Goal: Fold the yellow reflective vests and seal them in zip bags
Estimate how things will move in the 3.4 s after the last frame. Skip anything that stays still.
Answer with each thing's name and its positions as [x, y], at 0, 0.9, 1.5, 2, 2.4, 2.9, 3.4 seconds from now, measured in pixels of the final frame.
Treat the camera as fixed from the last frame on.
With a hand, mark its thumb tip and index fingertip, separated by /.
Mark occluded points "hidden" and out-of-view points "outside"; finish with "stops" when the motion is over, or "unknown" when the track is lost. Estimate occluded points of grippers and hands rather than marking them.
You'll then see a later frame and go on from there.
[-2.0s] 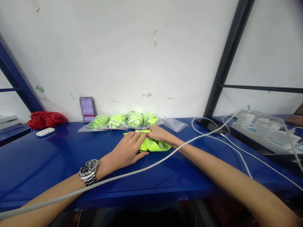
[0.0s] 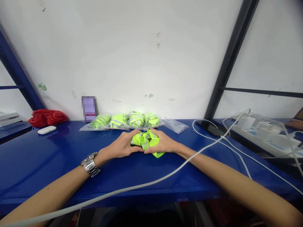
yellow reflective vest: [147, 142] [157, 122] [160, 119] [155, 123] [155, 126] [152, 130] [151, 131]
left hand: [144, 149]/[143, 137] [149, 117]/[142, 116] [154, 115]/[153, 114] [157, 121]/[154, 115] [154, 120]/[153, 117] [154, 127]/[154, 121] [155, 131]/[155, 123]
right hand: [145, 152]/[145, 137] [156, 122]/[157, 118] [155, 121]/[164, 121] [153, 127]/[156, 124] [151, 127]/[151, 123] [149, 135]/[151, 116] [148, 138]/[144, 121]

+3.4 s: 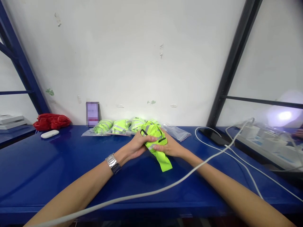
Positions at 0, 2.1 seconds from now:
yellow reflective vest: [155, 140] [165, 149]
left hand: [159, 140]/[159, 131] [173, 153]/[168, 137]
right hand: [152, 147]/[148, 129] [162, 126]/[164, 136]

